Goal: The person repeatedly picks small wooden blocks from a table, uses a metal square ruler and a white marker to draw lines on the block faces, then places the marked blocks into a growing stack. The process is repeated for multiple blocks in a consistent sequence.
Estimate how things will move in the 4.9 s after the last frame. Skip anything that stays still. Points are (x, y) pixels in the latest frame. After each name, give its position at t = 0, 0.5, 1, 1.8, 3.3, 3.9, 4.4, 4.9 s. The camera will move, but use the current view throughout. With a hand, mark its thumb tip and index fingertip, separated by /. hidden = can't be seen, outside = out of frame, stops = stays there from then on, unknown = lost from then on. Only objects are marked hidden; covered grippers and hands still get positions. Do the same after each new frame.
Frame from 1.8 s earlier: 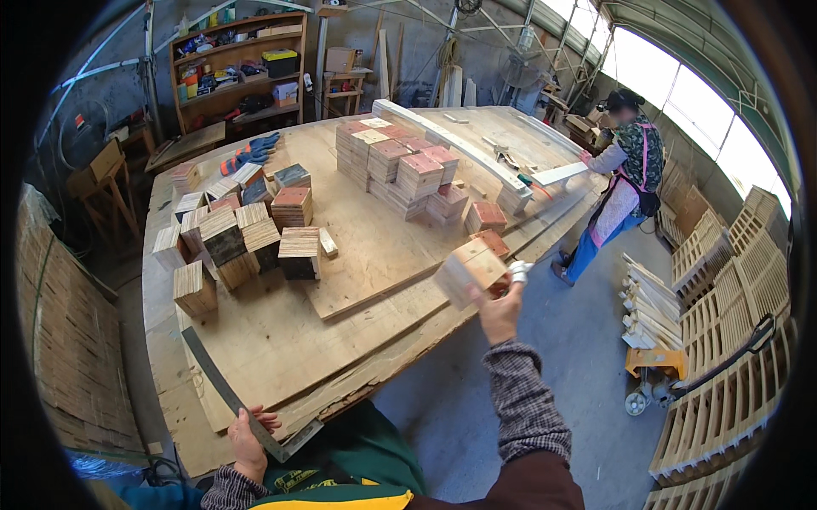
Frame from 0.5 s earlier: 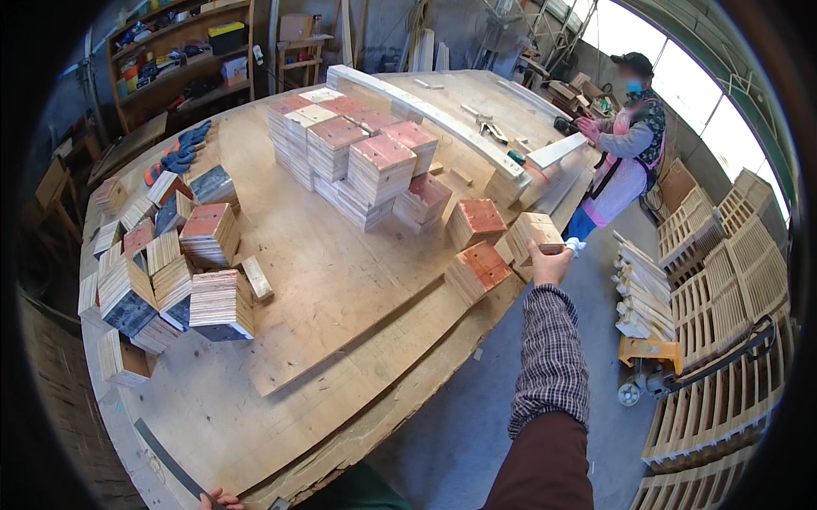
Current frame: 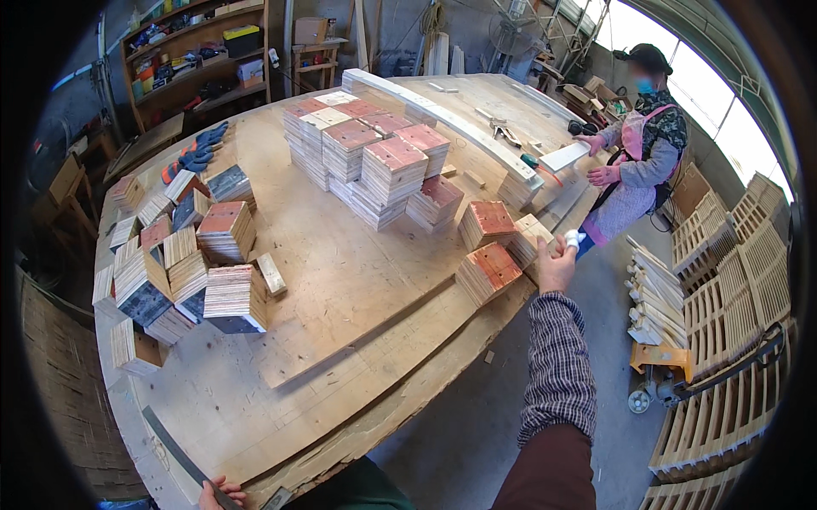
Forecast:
metal try square: (194, 470) (198, 472) (197, 468) (191, 476) (186, 498) (188, 495) (231, 441) (227, 422)
green marking pencil: (562, 242) (452, 170) hidden hidden (284, 310) (284, 400) (291, 471) (298, 451)
red-topped plywood block: (393, 170) (397, 170) (372, 236) (208, 450) (208, 450) (208, 450) (208, 450) (202, 444)
red-topped plywood block: (435, 203) (435, 203) (435, 203) (435, 203) (266, 359) (275, 357) stops
left hand: (206, 485)/(225, 482) (209, 485)/(230, 480) (207, 481)/(229, 478) (193, 481)/(214, 477) outside/(220, 505) (182, 498)/(194, 485) (242, 492)/(182, 464) (226, 476)/(171, 429)
right hand: (534, 237)/(561, 235) (389, 183)/(443, 169) (367, 255)/(408, 223) (376, 272)/(424, 235) (274, 381)/(282, 325) outside/(276, 498) (313, 487)/(310, 469) (317, 467)/(315, 450)

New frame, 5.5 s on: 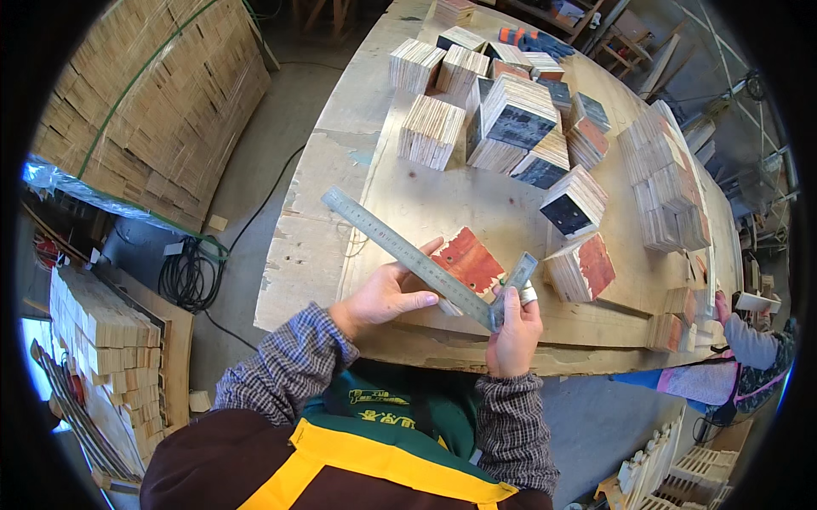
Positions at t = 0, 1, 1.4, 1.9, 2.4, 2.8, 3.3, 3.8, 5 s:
green marking pencil: hidden hidden hidden hidden (519, 314) (523, 317) (492, 279) stops
left hand: (438, 296)/(441, 241) (441, 294)/(444, 251) (440, 295)/(444, 250) (450, 282)/(446, 251) stops
right hand: (513, 291)/(514, 277) (507, 291)/(510, 277) (506, 291)/(509, 277) (539, 310)/(552, 297) (539, 314)/(538, 294) (532, 309)/(529, 296) (499, 273)/(495, 265) (501, 267)/(497, 257) (500, 264)/(495, 260)

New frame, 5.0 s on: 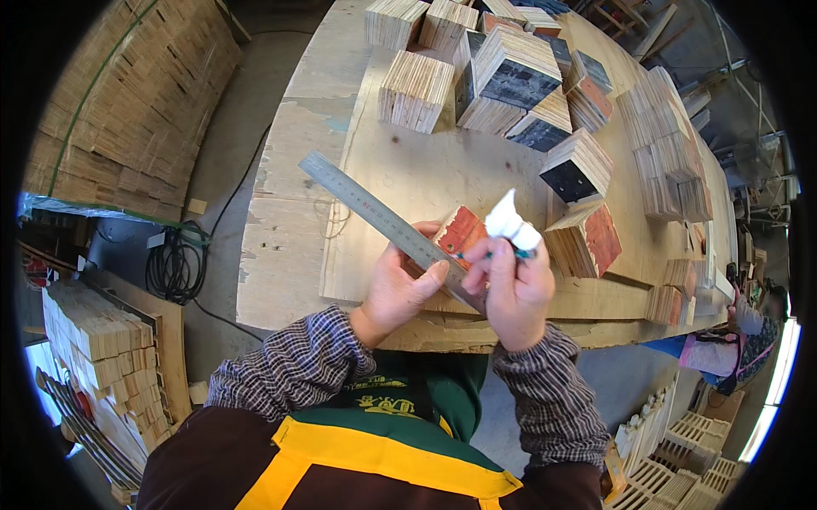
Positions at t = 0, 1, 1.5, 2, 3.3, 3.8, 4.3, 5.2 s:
metal try square: (406, 237) (403, 236) (402, 234) (402, 234) (349, 335) (303, 344) (338, 348) (370, 319)
green marking pencil: (490, 255) (474, 229) (503, 237) (486, 251) (564, 342) (517, 239) (602, 287) (668, 332)
red-topped plywood block: (463, 237) (458, 236) (456, 235) (460, 233) (459, 261) (454, 252) (586, 352) (650, 301)
left hand: (447, 265)/(437, 226) (448, 266)/(439, 225) (450, 267)/(440, 227) (450, 268)/(440, 228) (335, 318)/(368, 319) (299, 336)/(327, 336) (338, 338)/(361, 341) (375, 314)/(387, 318)
right hand: (502, 245)/(495, 239) (457, 230)/(461, 214) (487, 230)/(480, 223) (496, 242)/(485, 236) (554, 314)/(565, 297) (430, 276)/(500, 232) (554, 365)/(611, 356) (640, 305)/(666, 321)

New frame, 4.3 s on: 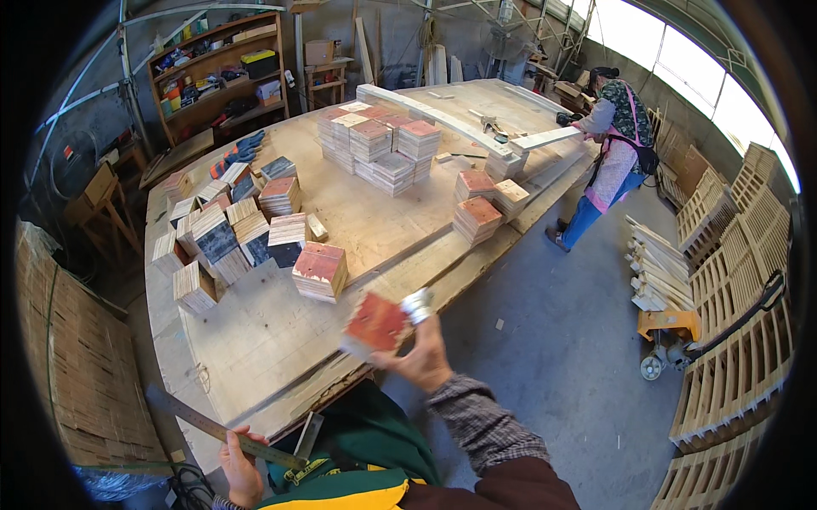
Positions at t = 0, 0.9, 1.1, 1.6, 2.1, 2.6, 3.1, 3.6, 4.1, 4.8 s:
metal try square: (234, 440) (246, 418) (245, 424) (231, 438) (227, 440) (226, 407) (248, 390) (245, 376) (246, 377) (240, 371)
green marking pencil: (368, 280) (501, 228) (497, 231) (366, 245) (309, 334) hidden hidden hidden hidden hidden
red-topped plywood block: (375, 326) (459, 234) stops
red-topped plywood block: (319, 270) (319, 270) (319, 270) (321, 271) (257, 347) (253, 355) (253, 355) (260, 348) (260, 348) (253, 344)
left hand: (226, 432)/(246, 430) (243, 412)/(260, 413) (243, 417)/(260, 416) (228, 434)/(247, 430) (229, 438)/(246, 433) (216, 401)/(233, 392) (261, 396)/(239, 376) (268, 383)/(245, 362) (269, 383)/(245, 362) (259, 377)/(241, 354)
right hand: (375, 355)/(407, 307) (453, 246)/(491, 226) (441, 255)/(478, 230) (332, 288)/(354, 246) (272, 372)/(295, 331) (315, 380)/(317, 359) (302, 351)/(304, 338) (292, 349)/(296, 332) (293, 346)/(298, 326) (291, 345)/(297, 322)

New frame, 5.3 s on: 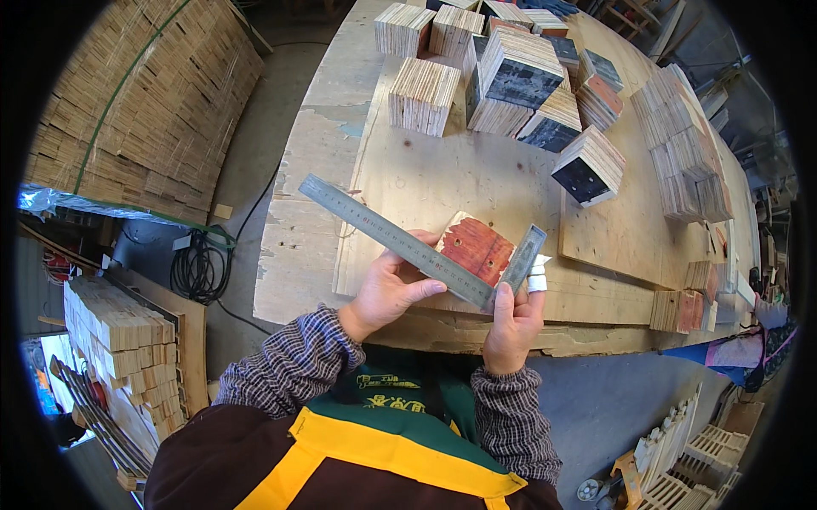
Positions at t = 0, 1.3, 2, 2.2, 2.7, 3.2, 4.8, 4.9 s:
green marking pencil: hidden hidden (531, 303) (531, 304) (483, 259) (480, 257) (531, 294) (532, 294)
left hand: (443, 288)/(438, 238) (456, 277)/(438, 236) (455, 276)/(438, 237) (457, 277)/(439, 237) (462, 280)/(442, 242) (463, 282)/(443, 243) (457, 278)/(436, 237) (457, 278)/(437, 236)
right hand: (503, 284)/(531, 258) (529, 294)/(557, 271) (548, 301)/(548, 280) (545, 296)/(544, 281) (498, 255)/(494, 244) (492, 248)/(490, 237) (526, 272)/(523, 260) (533, 276)/(529, 264)

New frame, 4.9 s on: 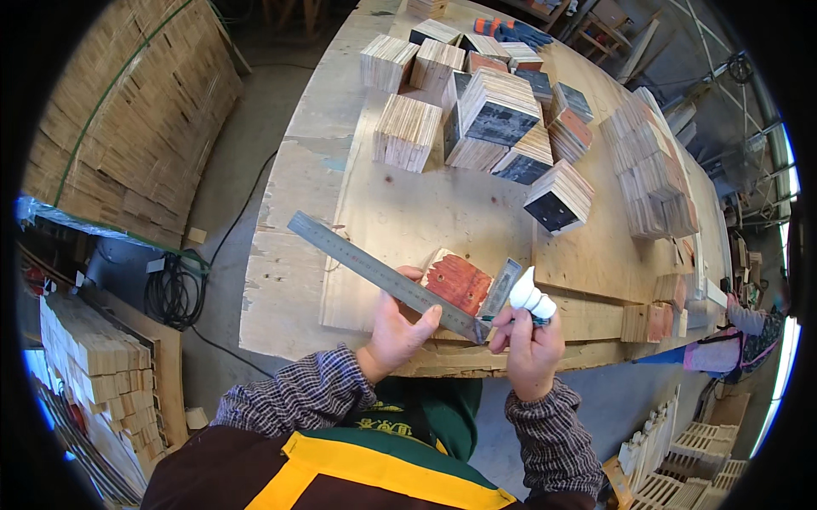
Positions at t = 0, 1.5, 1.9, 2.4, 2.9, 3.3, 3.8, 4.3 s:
metal try square: (402, 288) (286, 303) (279, 295) (280, 300) (278, 309) (277, 314) (287, 325) (289, 329)
green marking pencil: (511, 320) (497, 276) (524, 279) (710, 344) (697, 296) (686, 297) (697, 280) hidden
red-topped plywood block: (456, 282) (441, 284) (469, 288) (714, 335) (693, 283) (673, 282) (671, 275) (671, 275)
left hand: (439, 308)/(418, 269) (267, 289)/(286, 284) (261, 283)/(279, 274) (260, 286)/(279, 278) (260, 293)/(279, 288) (259, 299)/(276, 294) (277, 316)/(292, 310) (286, 319)/(289, 318)
right hand: (511, 304)/(507, 294) (421, 310)/(487, 268) (445, 309)/(514, 270) (687, 314)/(703, 328) (670, 266)/(693, 282) (654, 272)/(677, 286) (662, 269)/(688, 274) (679, 213)/(696, 228)

